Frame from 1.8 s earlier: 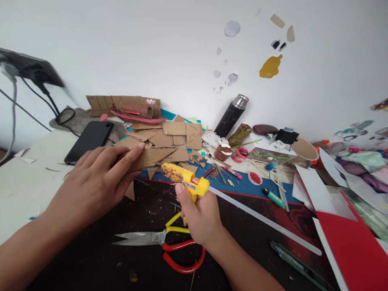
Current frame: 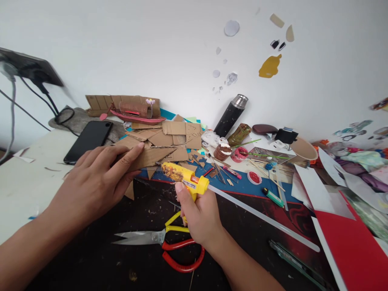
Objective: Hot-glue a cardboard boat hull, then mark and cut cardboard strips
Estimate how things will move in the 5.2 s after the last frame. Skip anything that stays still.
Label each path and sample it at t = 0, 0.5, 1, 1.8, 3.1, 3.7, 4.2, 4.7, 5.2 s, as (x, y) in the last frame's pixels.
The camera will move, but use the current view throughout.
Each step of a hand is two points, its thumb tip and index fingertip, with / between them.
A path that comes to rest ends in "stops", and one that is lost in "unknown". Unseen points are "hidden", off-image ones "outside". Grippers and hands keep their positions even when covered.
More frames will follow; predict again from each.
pointed cardboard boat hull: (145, 155) (144, 155) (144, 156) (144, 156) (143, 155) (140, 153) (134, 149) stops
left hand: (135, 166)/(145, 141) (134, 167)/(144, 140) (132, 168)/(143, 140) (133, 168)/(145, 140) (132, 167)/(143, 140) (133, 165)/(140, 137) (127, 160)/(132, 131) stops

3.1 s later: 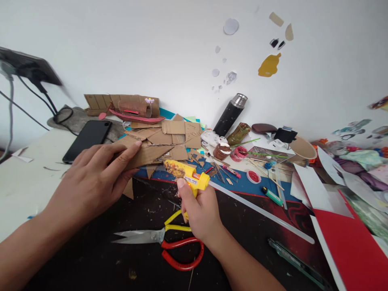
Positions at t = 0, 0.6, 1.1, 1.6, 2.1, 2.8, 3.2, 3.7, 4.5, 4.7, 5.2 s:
pointed cardboard boat hull: (142, 154) (140, 152) (134, 148) (134, 148) (135, 149) (140, 153) stops
left hand: (131, 166)/(143, 139) (133, 164)/(140, 135) (127, 159)/(132, 130) (126, 161)/(132, 131) (127, 162)/(133, 132) (129, 164)/(139, 136) stops
right hand: (177, 178)/(172, 190) (173, 178)/(166, 191) (183, 172)/(170, 192) (196, 165)/(167, 202) (186, 176)/(173, 201) (181, 177)/(180, 200) (179, 178)/(175, 194) (178, 178)/(171, 191) (177, 178)/(172, 194) (177, 178)/(172, 193) (179, 177)/(171, 186)

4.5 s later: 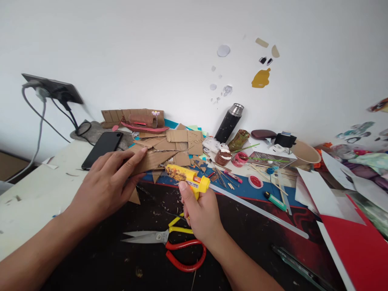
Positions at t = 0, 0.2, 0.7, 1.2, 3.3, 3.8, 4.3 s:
right hand: (179, 180)/(175, 196) (179, 180)/(175, 195) (181, 178)/(174, 188) (179, 180)/(175, 196) (182, 177)/(180, 193) stops

